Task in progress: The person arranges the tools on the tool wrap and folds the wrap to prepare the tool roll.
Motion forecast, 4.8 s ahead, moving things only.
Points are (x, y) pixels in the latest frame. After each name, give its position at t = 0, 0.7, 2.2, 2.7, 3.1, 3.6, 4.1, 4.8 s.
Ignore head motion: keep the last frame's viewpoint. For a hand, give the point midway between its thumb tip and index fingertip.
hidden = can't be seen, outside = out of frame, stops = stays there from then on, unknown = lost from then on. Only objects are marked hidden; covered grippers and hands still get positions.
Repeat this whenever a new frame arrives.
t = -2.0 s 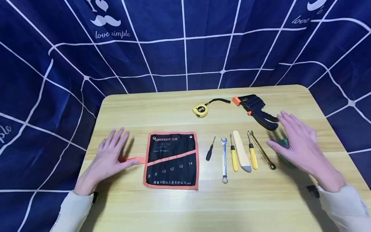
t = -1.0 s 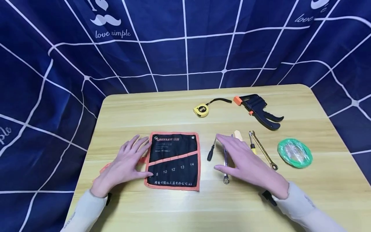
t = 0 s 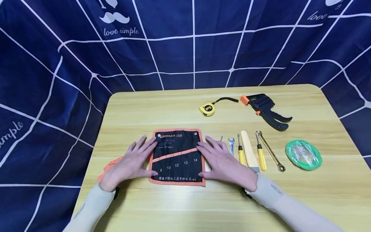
black tool wrap with orange trim: (177, 157) (178, 151) (177, 142) (177, 143) (177, 140) stops
left hand: (161, 158) (161, 148) (164, 148) (168, 149) stops
right hand: (202, 161) (204, 157) (206, 147) (205, 146) (203, 145) (202, 148) (205, 147) (214, 146)

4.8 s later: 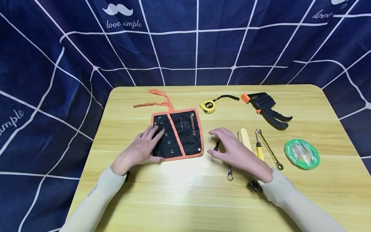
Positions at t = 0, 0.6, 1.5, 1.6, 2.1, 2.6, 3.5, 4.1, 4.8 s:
cream utility knife with gray tip: (246, 140) (246, 140) (246, 140) (251, 146) (251, 147) (250, 146) (253, 136) (243, 134) (233, 133)
right hand: (214, 143) (233, 146) (256, 151) (257, 151) (255, 156) (254, 154) (263, 141) (255, 139) (245, 137)

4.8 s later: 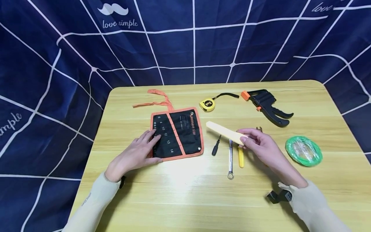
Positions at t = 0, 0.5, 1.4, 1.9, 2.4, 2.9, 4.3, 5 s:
cream utility knife with gray tip: (228, 133) (218, 140) (207, 149) (202, 148) (195, 148) (191, 148) (187, 149) (186, 150)
right hand: (245, 135) (235, 140) (223, 145) (215, 144) (210, 143) (203, 146) (198, 152) (193, 149)

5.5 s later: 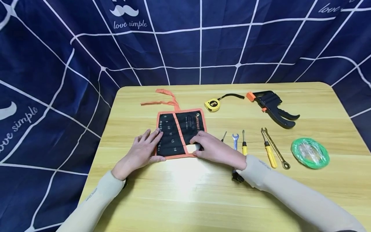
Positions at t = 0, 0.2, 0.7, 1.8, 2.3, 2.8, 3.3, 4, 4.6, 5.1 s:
silver combination wrench: (235, 142) (235, 142) (235, 142) (235, 142) (235, 142) (235, 156) (234, 154) (230, 156) (232, 156) (231, 148)
small black screwdriver: (224, 137) (224, 137) (224, 137) (224, 137) (224, 137) (224, 137) (224, 137) (217, 146) (219, 148) (219, 148)
yellow-handled screwdriver: (245, 146) (245, 146) (245, 146) (245, 146) (245, 146) (245, 146) (245, 146) (246, 148) (238, 137) (238, 137)
right hand: (197, 149) (198, 146) (208, 145) (242, 155) (241, 161) (241, 170) (242, 169) (242, 172) (242, 169) (246, 160)

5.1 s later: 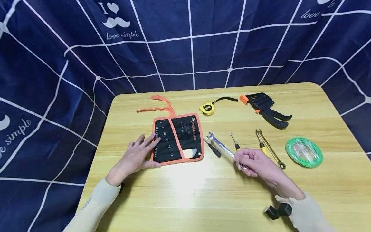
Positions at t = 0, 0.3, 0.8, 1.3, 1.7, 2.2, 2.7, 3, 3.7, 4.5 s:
silver combination wrench: (227, 150) (220, 146) (206, 142) (201, 143) (198, 143) (192, 143) (192, 142) (190, 143) (186, 145) (186, 144)
right hand: (241, 162) (238, 153) (224, 143) (216, 141) (216, 141) (206, 143) (208, 143) (206, 141) (199, 143) (200, 142)

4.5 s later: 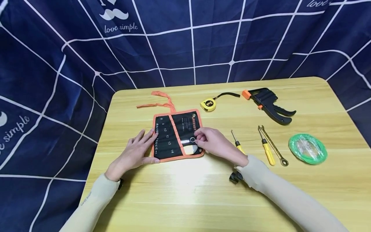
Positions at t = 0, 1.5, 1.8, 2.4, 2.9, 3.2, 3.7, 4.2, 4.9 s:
gold combination wrench: (274, 146) (274, 146) (274, 146) (274, 146) (273, 145) (273, 145) (272, 145) (272, 144) (268, 138)
right hand: (201, 139) (266, 136) (277, 139) (284, 150) (283, 153) (284, 154) (284, 155) (283, 153) (276, 147)

